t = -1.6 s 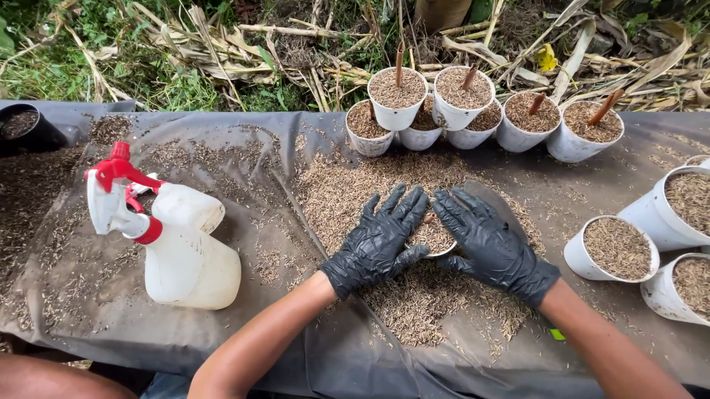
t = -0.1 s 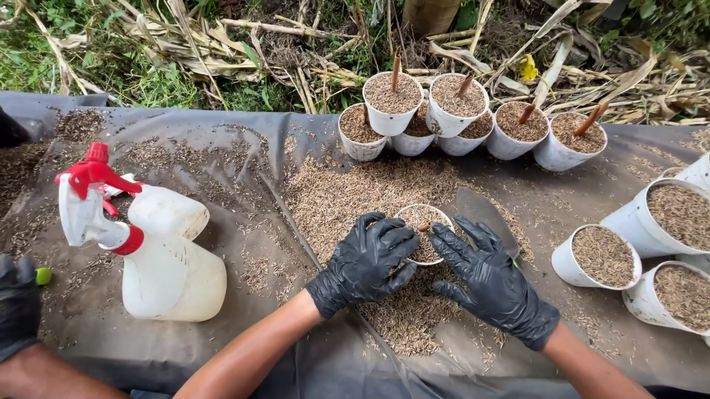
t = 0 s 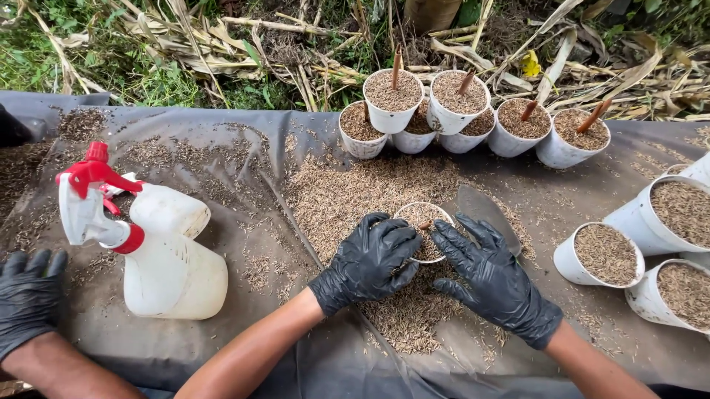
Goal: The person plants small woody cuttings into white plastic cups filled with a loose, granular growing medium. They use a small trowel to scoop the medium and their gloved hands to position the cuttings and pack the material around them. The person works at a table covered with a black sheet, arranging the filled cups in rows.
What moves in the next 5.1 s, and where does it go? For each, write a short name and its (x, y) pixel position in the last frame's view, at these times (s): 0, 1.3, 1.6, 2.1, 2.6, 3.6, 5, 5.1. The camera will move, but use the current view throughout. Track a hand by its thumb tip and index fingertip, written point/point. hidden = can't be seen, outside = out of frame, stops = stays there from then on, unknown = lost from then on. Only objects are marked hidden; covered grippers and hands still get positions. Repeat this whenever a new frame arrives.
white cup with medium and woody cutting: (422, 233) (427, 234) (425, 234) (428, 238) (427, 235) (508, 152) (489, 154) (486, 155)
left hand: (413, 255)/(424, 228) (414, 240)/(426, 212) (424, 237)/(427, 196) (430, 266)/(430, 208) (431, 273)/(424, 216) (497, 168)/(476, 112) (502, 175)/(456, 114) (478, 178)/(455, 137)
right hand: (431, 283)/(430, 234) (425, 267)/(426, 213) (428, 268)/(424, 211) (424, 272)/(428, 218) (427, 284)/(424, 237) (505, 176)/(546, 148) (503, 168)/(527, 161) (499, 171)/(524, 163)

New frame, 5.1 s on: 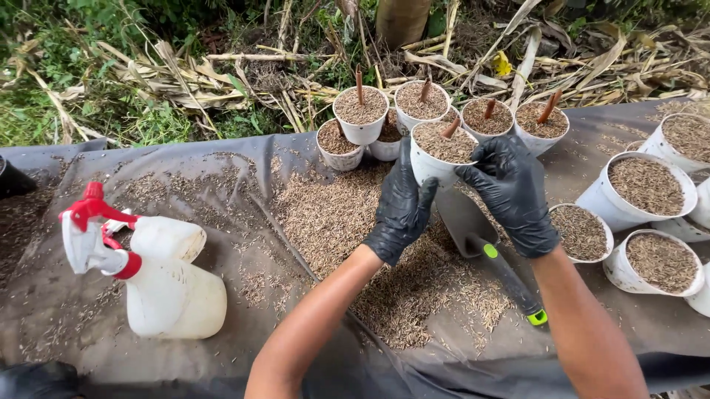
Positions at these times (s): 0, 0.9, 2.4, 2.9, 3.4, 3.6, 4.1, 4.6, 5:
white cup with medium and woody cutting: (442, 153) (432, 176) (438, 194) (451, 191) (479, 114) (475, 110) (476, 107) (476, 100) (474, 100)
left hand: (436, 174)/(414, 140) (449, 206)/(419, 153) (417, 224)/(409, 204) (407, 217)/(400, 212) (398, 234)/(394, 216) (380, 240)/(369, 210) (365, 266)/(357, 226) (417, 183)/(411, 142) (427, 165)/(432, 120)
right hand: (455, 166)/(477, 156) (452, 184)/(468, 171) (464, 195)/(475, 181) (473, 195)/(486, 185) (484, 122)/(502, 116) (481, 117)/(500, 114) (482, 112)/(503, 112) (476, 109)/(499, 110) (472, 111)/(495, 110)

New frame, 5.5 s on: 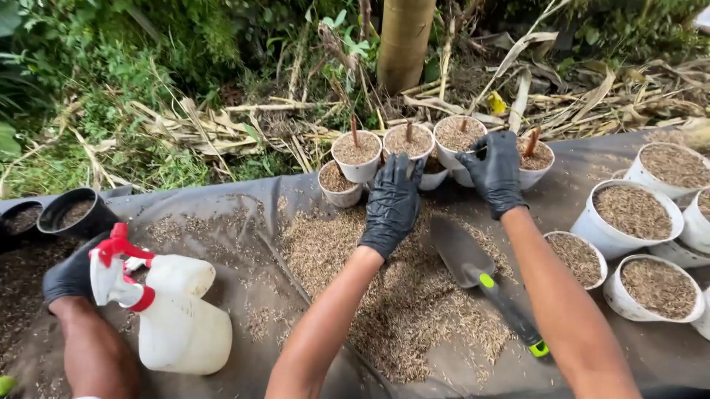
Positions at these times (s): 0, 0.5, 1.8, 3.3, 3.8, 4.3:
white cup filled with granular medium: (574, 260) (574, 260) (574, 260) (559, 267) (516, 269) (404, 277)
left hand: (414, 200)/(421, 164) (417, 197)/(423, 162) (422, 198)/(422, 161) (356, 337)/(344, 280) (360, 362)/(347, 321) (427, 382)/(402, 321)
right hand: (459, 157)/(474, 149) (457, 155)/(474, 149) (463, 151)/(477, 146) (551, 297)/(566, 237) (505, 297)/(518, 233) (395, 308)/(392, 246)

